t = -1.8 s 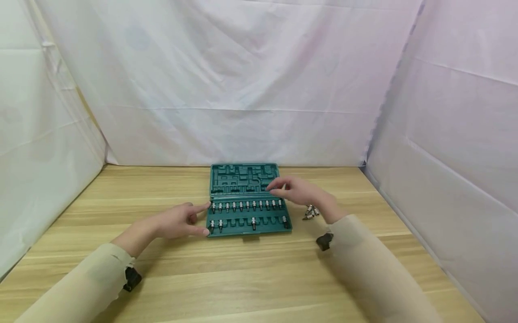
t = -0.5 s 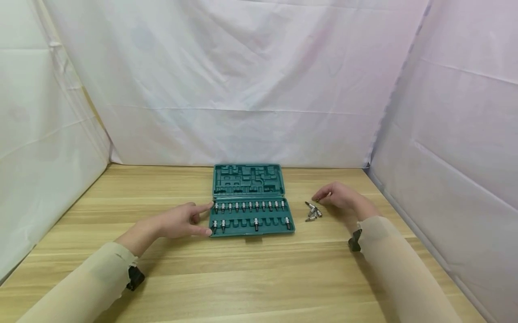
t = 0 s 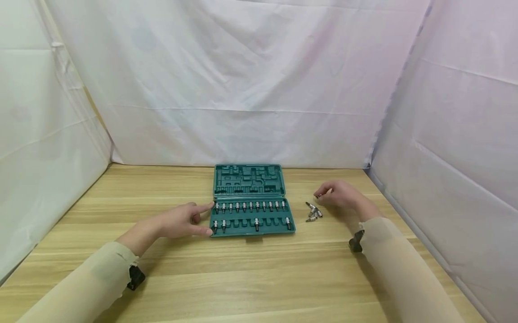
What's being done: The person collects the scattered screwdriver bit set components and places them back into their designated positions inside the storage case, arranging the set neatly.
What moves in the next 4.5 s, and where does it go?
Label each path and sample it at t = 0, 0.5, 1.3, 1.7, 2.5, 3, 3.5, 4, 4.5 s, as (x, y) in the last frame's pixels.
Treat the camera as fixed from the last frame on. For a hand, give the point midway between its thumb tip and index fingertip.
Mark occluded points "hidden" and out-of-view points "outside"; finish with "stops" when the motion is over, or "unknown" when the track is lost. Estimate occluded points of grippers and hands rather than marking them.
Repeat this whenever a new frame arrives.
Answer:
silver and black bit socket: (316, 197) (299, 191) (274, 191) (265, 194) (243, 204) (236, 215) (232, 220) (232, 222) (232, 224)
right hand: (319, 199) (301, 191) (275, 192) (265, 194) (242, 207) (234, 219) (231, 223) stops

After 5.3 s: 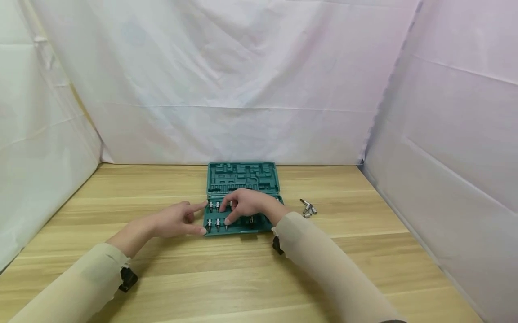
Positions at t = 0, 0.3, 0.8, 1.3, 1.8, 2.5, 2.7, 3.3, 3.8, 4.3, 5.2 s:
silver and black bit socket: (313, 211) (313, 211) (313, 211) (313, 211) (313, 211) (313, 211) (313, 211) (313, 211) (315, 211) (321, 209) (305, 194)
right hand: (221, 219) (221, 219) (222, 219) (222, 219) (221, 220) (258, 196) (282, 192) (319, 209) (320, 212) (324, 212) (306, 195)

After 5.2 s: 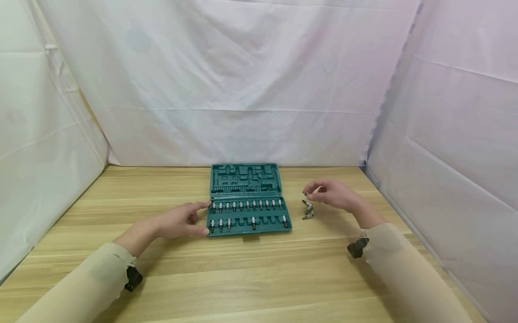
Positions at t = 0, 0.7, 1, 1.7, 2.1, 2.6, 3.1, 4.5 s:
silver and black bit socket: (307, 195) (275, 194) (266, 196) (253, 201) (248, 206) (239, 217) (237, 222) (237, 223)
right hand: (307, 196) (276, 197) (266, 196) (253, 201) (247, 207) (239, 219) (236, 221) (232, 218)

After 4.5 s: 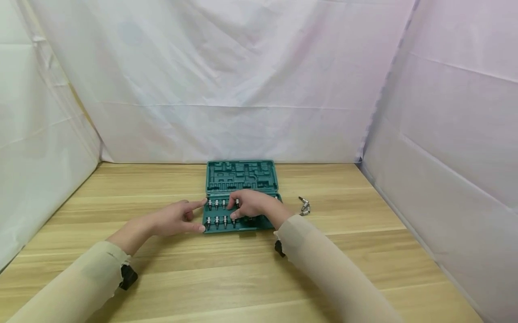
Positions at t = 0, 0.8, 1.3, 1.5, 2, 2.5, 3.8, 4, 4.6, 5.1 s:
silver and black bit socket: (303, 200) (303, 200) (303, 200) (303, 200) (303, 200) hidden (311, 198) (310, 190) (282, 189) (265, 194)
right hand: (229, 216) (229, 215) (229, 216) (229, 215) (232, 210) (280, 190) (312, 199) (310, 194) (283, 191) (265, 194)

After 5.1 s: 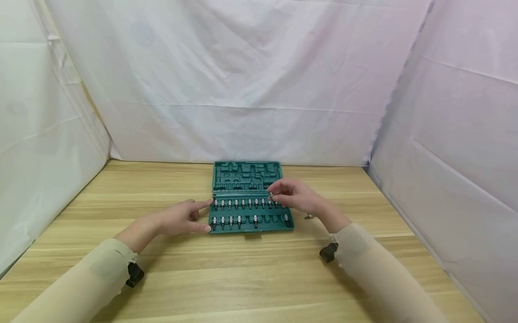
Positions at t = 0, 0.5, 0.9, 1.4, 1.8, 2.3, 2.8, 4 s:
silver and black bit socket: (271, 196) (259, 205) (253, 212) (248, 217) (247, 219) stops
right hand: (272, 195) (259, 207) (253, 214) (247, 219) (247, 222) (247, 221) (244, 216) (240, 216)

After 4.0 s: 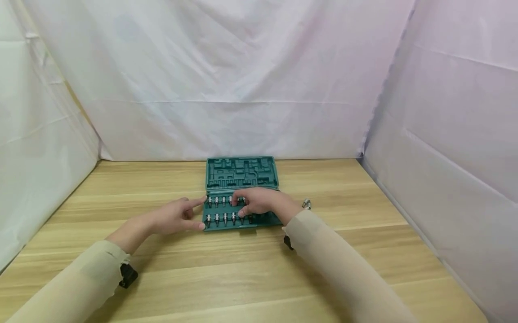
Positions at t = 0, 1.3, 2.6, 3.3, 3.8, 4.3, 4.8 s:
right hand: (235, 213) (235, 213) (282, 194) (313, 208) (318, 209) (322, 208) (317, 201)

